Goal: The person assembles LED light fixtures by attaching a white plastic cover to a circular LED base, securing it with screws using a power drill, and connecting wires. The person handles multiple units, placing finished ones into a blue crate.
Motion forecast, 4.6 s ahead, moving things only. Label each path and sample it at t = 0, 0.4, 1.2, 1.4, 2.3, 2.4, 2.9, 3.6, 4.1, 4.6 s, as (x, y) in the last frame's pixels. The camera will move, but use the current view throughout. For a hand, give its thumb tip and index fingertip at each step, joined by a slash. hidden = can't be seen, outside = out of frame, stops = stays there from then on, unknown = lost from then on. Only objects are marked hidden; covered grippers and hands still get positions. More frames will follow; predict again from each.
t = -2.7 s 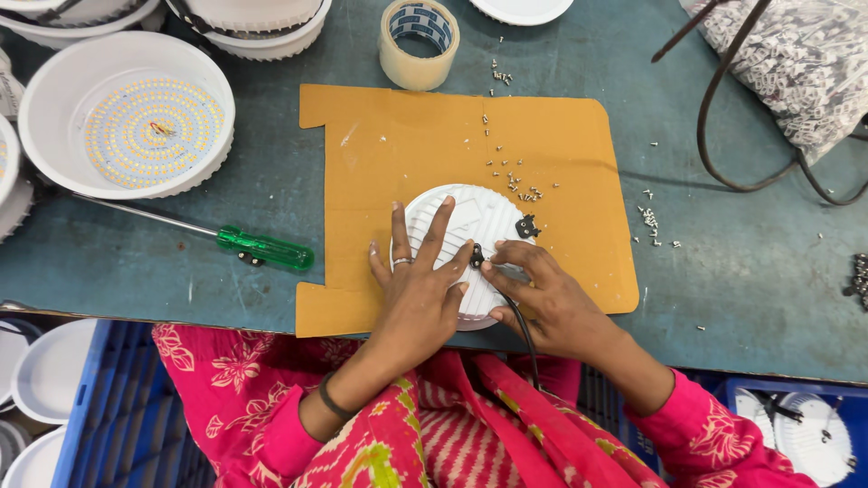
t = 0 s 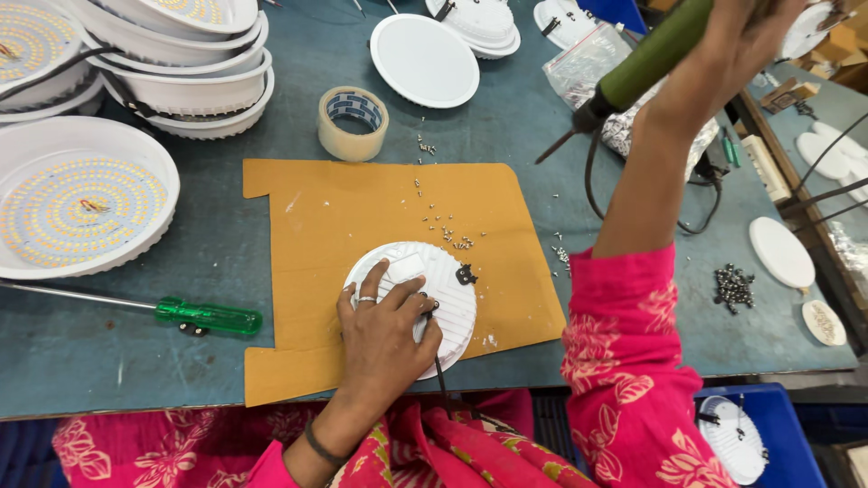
white round light fixture with cover and black cable: (411, 306) (412, 309) (415, 307) (417, 307) (412, 308) (412, 309) (412, 307) (403, 280) (421, 295) (427, 303)
green electric screwdriver: (658, 57) (648, 171) (639, 238) (641, 245) (629, 247) (630, 249) (612, 235) (522, 160) (436, 148) (460, 150)
left hand: (431, 321)/(427, 308) (434, 319)/(424, 316) (436, 319)/(430, 318) (437, 319)/(432, 318) (436, 317)/(428, 314) (439, 314)/(431, 310) (438, 308)/(430, 302) (399, 291)/(407, 272) (420, 308)/(427, 286) (429, 304)/(436, 283)
right hand: outside (758, 187)/(645, 134) (787, 273)/(655, 164) (785, 280)/(637, 213) (769, 283)/(598, 199) (756, 290)/(598, 204) (693, 285)/(573, 205) (638, 151)/(539, 147) (566, 121)/(468, 123) (601, 141)/(502, 131)

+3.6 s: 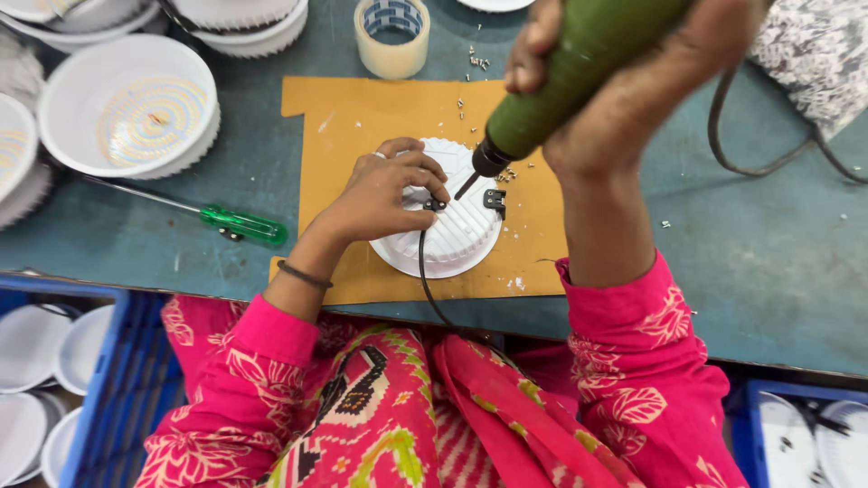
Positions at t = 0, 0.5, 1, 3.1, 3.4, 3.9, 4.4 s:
white round light fixture with cover and black cable: (437, 210) (443, 224) (447, 232) (456, 213) (443, 224) stops
green electric screwdriver: (576, 65) (456, 47) (478, 45) (637, 155) (703, 151) (693, 128) (644, 116)
left hand: (431, 221)/(442, 202) (441, 237)/(452, 215) (448, 233)/(460, 213) (475, 222)/(475, 206) (466, 233)/(464, 226) (468, 233)/(465, 226) (479, 250)/(465, 228)
right hand: (721, 25)/(579, 35) outside outside (813, 141)/(678, 139) outside/(709, 143) outside/(664, 98) (695, 91)/(555, 61)

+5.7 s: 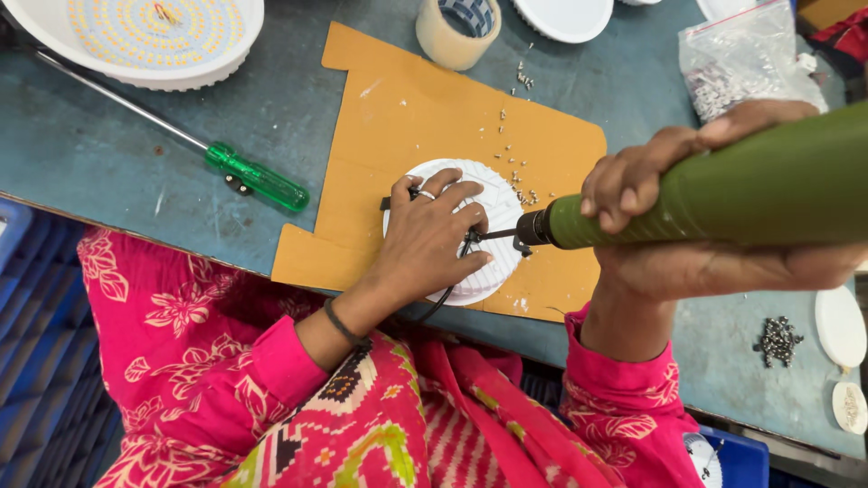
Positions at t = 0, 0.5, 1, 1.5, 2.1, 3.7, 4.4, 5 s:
white round light fixture with cover and black cable: (454, 230) (455, 232) (457, 235) (456, 232) (451, 259) (282, 232) outside hidden
green electric screwdriver: (719, 194) (708, 176) (693, 193) (742, 140) (755, 192) stops
left hand: (484, 259)/(478, 229) (488, 259)/(488, 214) (490, 265)/(489, 219) (486, 262)/(482, 211) (420, 172)/(422, 147) (154, 283)/(161, 230) outside outside
right hand: outside/(718, 164) outside/(717, 136) outside/(713, 141) outside/(741, 106) (445, 338)/(522, 272) (394, 224)/(366, 216) (313, 236)/(300, 172) (555, 269)/(566, 250)

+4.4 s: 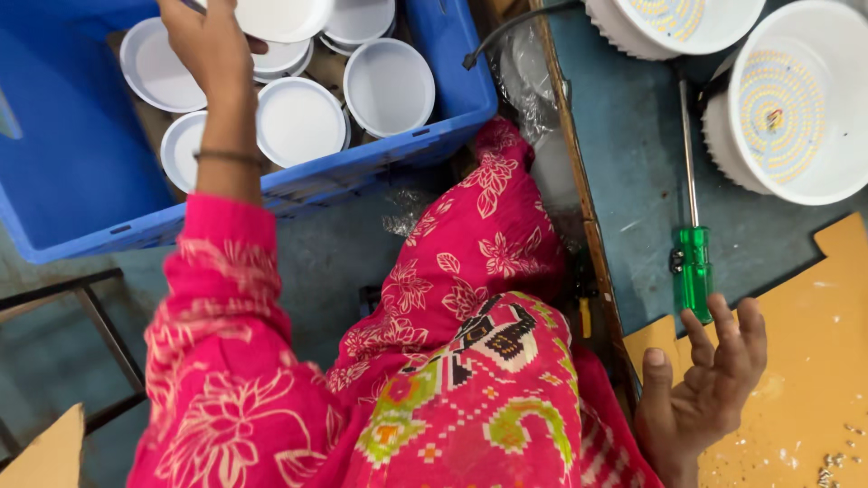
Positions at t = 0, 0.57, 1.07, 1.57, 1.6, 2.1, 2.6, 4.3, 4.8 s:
open white housing with LED board: (800, 106) (800, 106) (800, 106) (800, 106) (800, 106) (791, 121) (847, 269) (672, 440) outside
left hand: outside (397, 87)/(382, 77) unknown
right hand: (656, 347)/(727, 322) outside outside outside outside (680, 468)/(691, 464) outside/(734, 477) outside outside

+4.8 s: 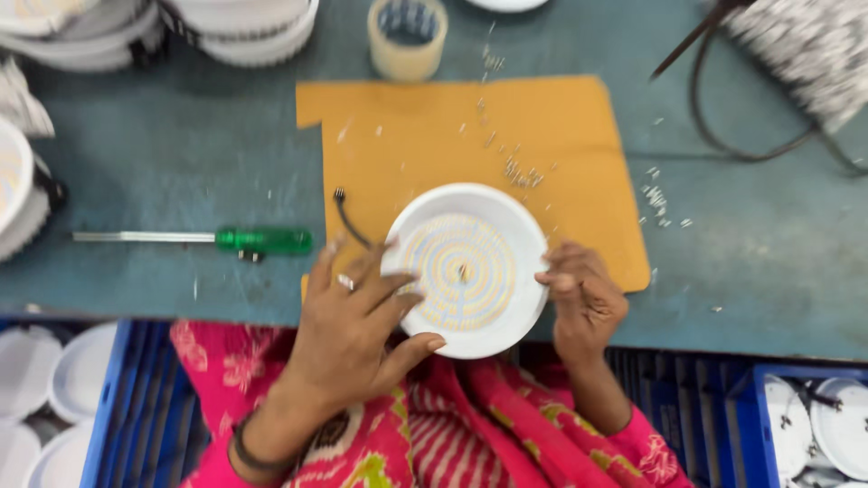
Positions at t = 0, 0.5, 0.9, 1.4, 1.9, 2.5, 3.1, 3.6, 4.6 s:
left hand: (437, 346)/(415, 304) (478, 399)/(438, 287) (476, 402)/(436, 298) (473, 396)/(438, 299) (478, 400)/(453, 307) (486, 396)/(439, 327) (506, 371)/(458, 334) (505, 365)/(464, 331) (502, 353)/(482, 325)
right hand: (548, 276)/(538, 268) (483, 324)/(493, 276) (486, 325)/(494, 277) (490, 319)/(495, 273) (497, 320)/(495, 269) (510, 310)/(492, 263) (519, 296)/(487, 252) (520, 290)/(484, 248) (518, 279)/(477, 247)

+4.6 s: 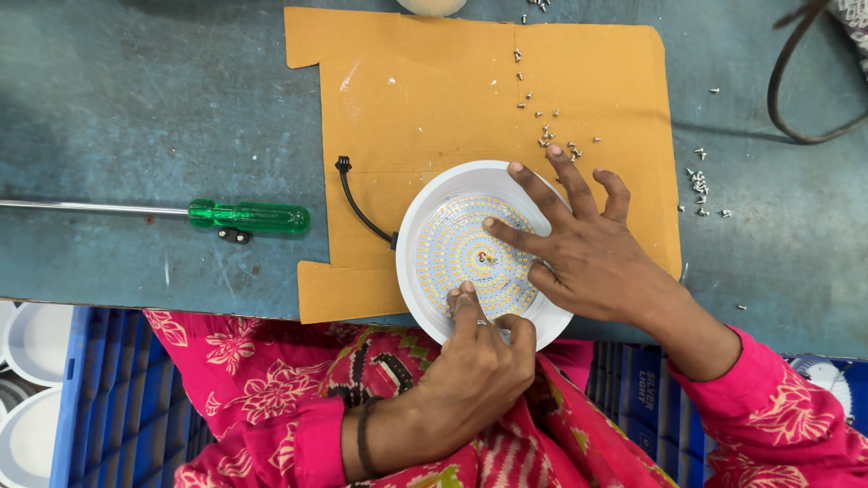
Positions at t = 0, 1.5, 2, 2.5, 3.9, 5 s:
open white housing with LED board: (487, 258) (481, 273) stops
left hand: (512, 347)/(493, 315) (487, 390)/(457, 263) (495, 408)/(456, 267) (497, 413)/(455, 270) (524, 407)/(469, 279) (529, 403)/(473, 290)
right hand: (534, 266)/(491, 228) (528, 336)/(516, 282) (527, 337)/(516, 279) (532, 329)/(517, 274) (550, 299)/(518, 262) (551, 276)/(514, 253)

